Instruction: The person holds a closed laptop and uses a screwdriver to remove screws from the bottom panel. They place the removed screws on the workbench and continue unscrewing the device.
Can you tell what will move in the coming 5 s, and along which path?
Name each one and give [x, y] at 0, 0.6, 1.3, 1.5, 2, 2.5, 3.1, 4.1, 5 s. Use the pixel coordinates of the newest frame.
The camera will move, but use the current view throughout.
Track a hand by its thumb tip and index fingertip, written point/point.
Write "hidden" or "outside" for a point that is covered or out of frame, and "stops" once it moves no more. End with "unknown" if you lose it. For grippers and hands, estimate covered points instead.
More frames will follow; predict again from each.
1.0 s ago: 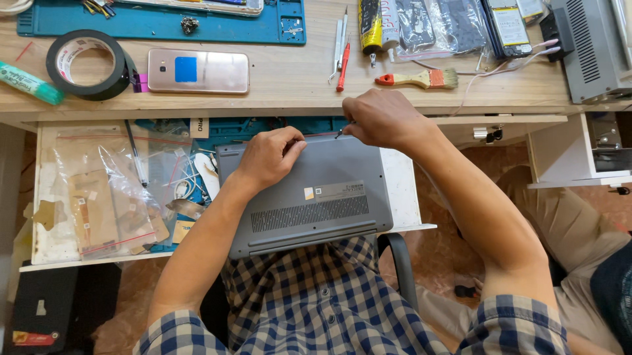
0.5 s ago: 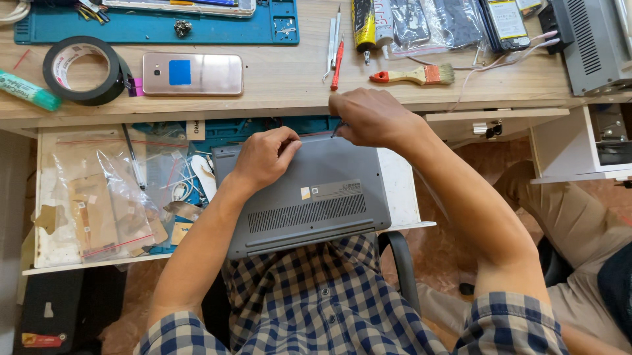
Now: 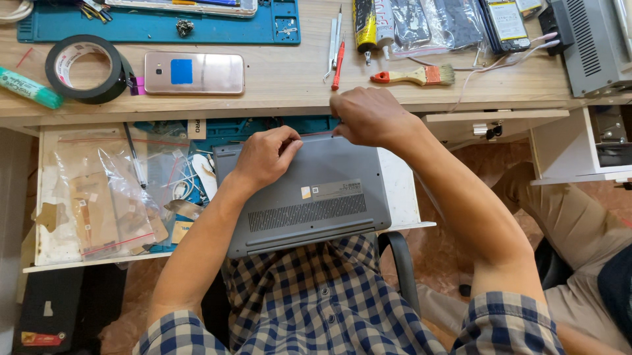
silver precision screwdriver: [338, 130] [377, 127] [385, 135] [381, 134] [389, 119] [379, 124] [374, 122] [370, 120] [367, 124]
left hand: [298, 140]/[299, 142] [336, 120]/[328, 97] [345, 126]/[338, 109] [341, 127]/[334, 108] [305, 148]/[302, 151] [304, 163]/[301, 139] stops
right hand: [335, 128]/[345, 118] [375, 130]/[376, 119] [381, 136]/[383, 127] [377, 135]/[379, 125] [387, 121]/[384, 113] [381, 123]/[382, 121] [373, 125]/[377, 124] [367, 123]/[363, 107] [372, 120]/[387, 117]

